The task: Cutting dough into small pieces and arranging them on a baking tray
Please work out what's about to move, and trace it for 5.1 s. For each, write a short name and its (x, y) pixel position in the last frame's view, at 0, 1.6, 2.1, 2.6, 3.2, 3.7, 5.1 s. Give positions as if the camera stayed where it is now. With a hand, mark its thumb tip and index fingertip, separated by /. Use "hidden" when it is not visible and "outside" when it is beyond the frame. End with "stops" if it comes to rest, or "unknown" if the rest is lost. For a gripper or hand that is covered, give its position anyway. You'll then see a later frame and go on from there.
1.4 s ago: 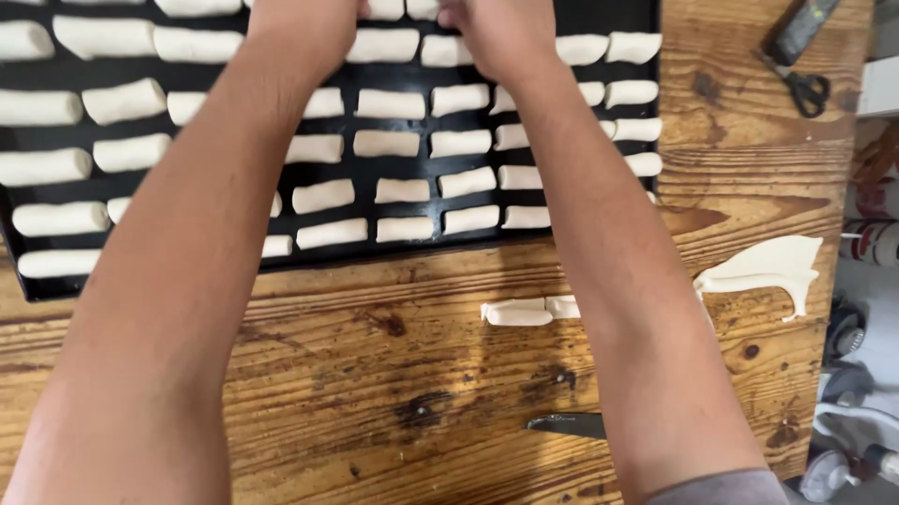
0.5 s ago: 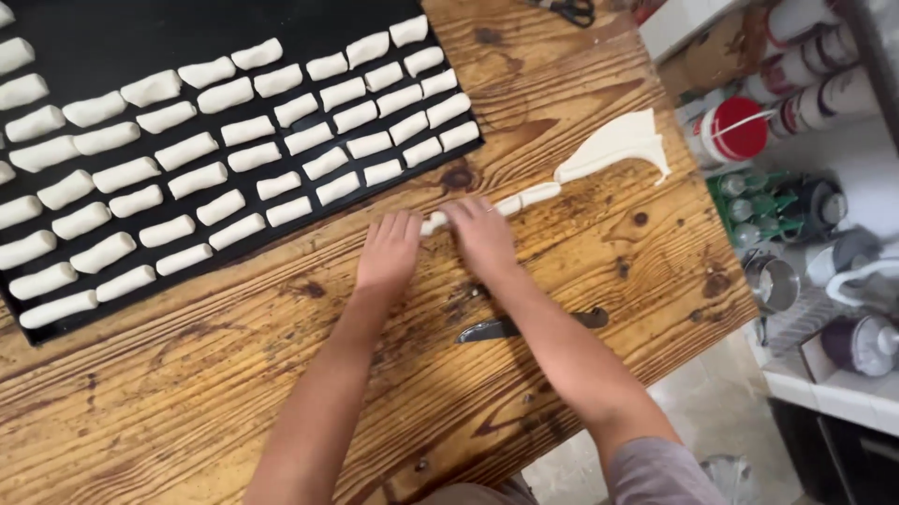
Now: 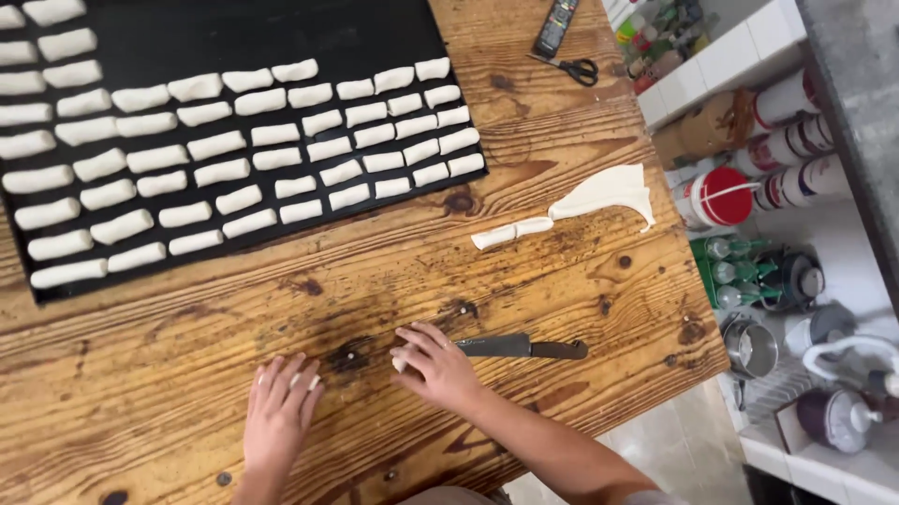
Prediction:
small dough roll: (303, 382) (354, 64) hidden hidden hidden (342, 61) (342, 61)
small dough roll: (402, 361) (381, 57) hidden hidden hidden (387, 55) (387, 55)
small dough roll: (493, 237) (493, 237) (493, 237) (493, 237) (467, 236) hidden (419, 42)
left hand: (321, 391)/(313, 365) (336, 75)/(328, 65) unknown
right hand: (389, 384)/(394, 352) (393, 56)/(405, 55) unknown

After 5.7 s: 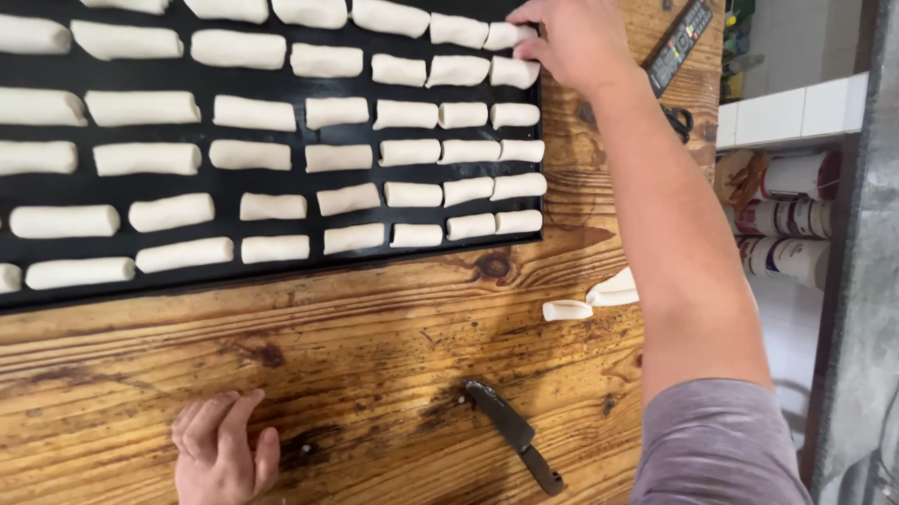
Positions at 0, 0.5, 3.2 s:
black-handled kitchen knife: (515, 432) (515, 432) outside
left hand: (272, 431)/(255, 394) (268, 429)/(258, 393) outside
right hand: (516, 52)/(512, 19) (569, 115)/(558, 110) outside

